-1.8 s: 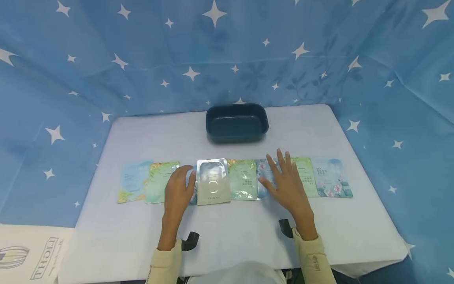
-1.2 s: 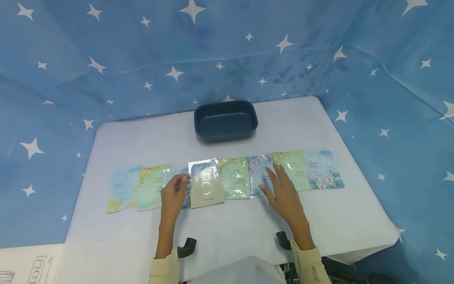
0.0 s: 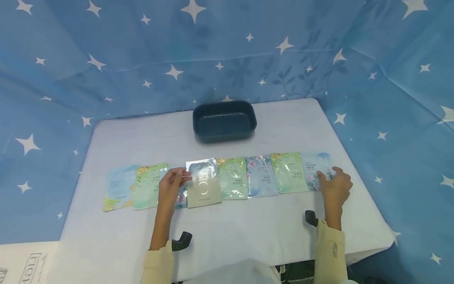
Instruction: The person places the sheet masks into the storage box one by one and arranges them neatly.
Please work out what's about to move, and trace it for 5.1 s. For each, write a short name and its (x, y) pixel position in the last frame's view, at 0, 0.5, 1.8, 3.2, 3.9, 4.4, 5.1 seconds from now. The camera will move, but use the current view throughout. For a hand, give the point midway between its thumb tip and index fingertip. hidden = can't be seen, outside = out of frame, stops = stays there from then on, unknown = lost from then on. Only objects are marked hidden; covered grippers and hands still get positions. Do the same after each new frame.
dark teal storage box: (224, 121) (224, 121) (225, 121) (223, 129) stops
pale blue floral sheet mask packet: (321, 171) (321, 171) (321, 171) (319, 169) (323, 168) (325, 160) (284, 137)
left hand: (186, 172) (194, 168) (205, 139) (200, 143) stops
right hand: (333, 171) (333, 175) (340, 178) (335, 175) (344, 174) (345, 162) (302, 139)

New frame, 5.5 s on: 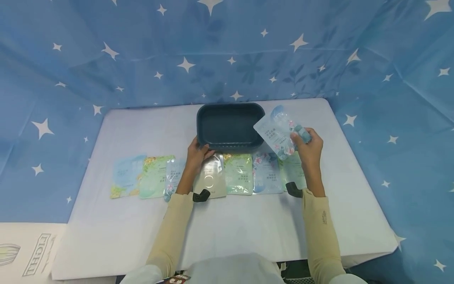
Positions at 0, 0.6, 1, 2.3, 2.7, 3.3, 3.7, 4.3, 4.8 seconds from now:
pale blue floral sheet mask packet: (280, 133) (265, 129) (252, 131) (237, 131) stops
right hand: (299, 132) (281, 128) (266, 125) (255, 121) (254, 122) (251, 125) (254, 131) (271, 135) (292, 146)

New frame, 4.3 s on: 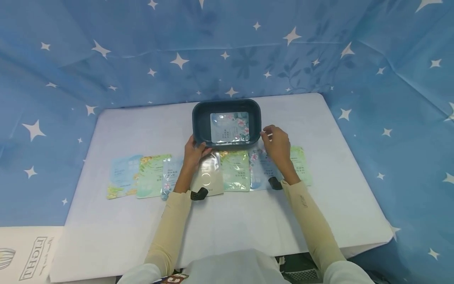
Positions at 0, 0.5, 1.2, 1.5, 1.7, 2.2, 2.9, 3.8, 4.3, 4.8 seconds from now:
green floral sheet mask packet: (296, 166) (296, 166) (296, 166) (296, 166) (292, 166) (293, 164) (297, 160) (291, 139) (270, 131) (249, 127)
right hand: (267, 131) (288, 142) (303, 159) (303, 159) (304, 159) (304, 160) (310, 153) (301, 131) (276, 121) (256, 117)

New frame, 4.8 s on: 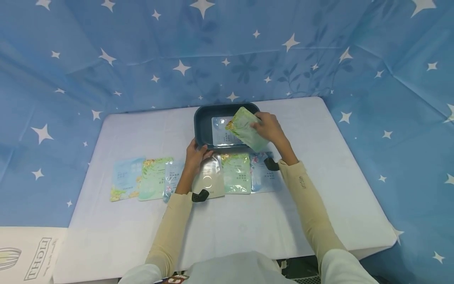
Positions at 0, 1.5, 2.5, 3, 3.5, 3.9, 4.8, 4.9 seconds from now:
green floral sheet mask packet: (248, 129) (234, 131) stops
right hand: (255, 120) (234, 123) (235, 121) (236, 124) (244, 128) (260, 129) (280, 151) (279, 152)

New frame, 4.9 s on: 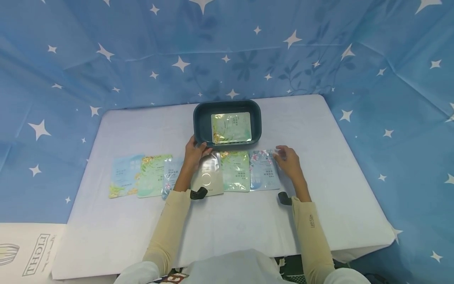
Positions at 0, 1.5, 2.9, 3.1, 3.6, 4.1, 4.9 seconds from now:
blue sheet mask packet with pink flowers: (265, 170) (264, 170) (270, 165) (270, 163) (268, 153) (261, 135) (243, 125)
right hand: (279, 151) (277, 163) (281, 156) (282, 154) (277, 141) (268, 124) (247, 114)

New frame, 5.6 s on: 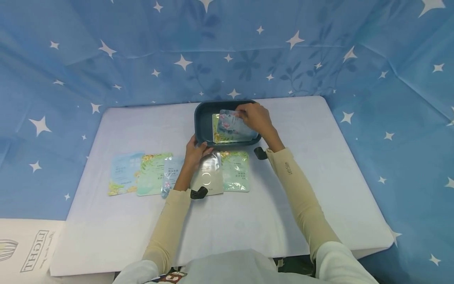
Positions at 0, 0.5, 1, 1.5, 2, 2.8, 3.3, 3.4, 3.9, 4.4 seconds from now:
right hand: (238, 114) (236, 118) (234, 121) (236, 120) (241, 117) (240, 121) (243, 125) (244, 127) (247, 140) (250, 150)

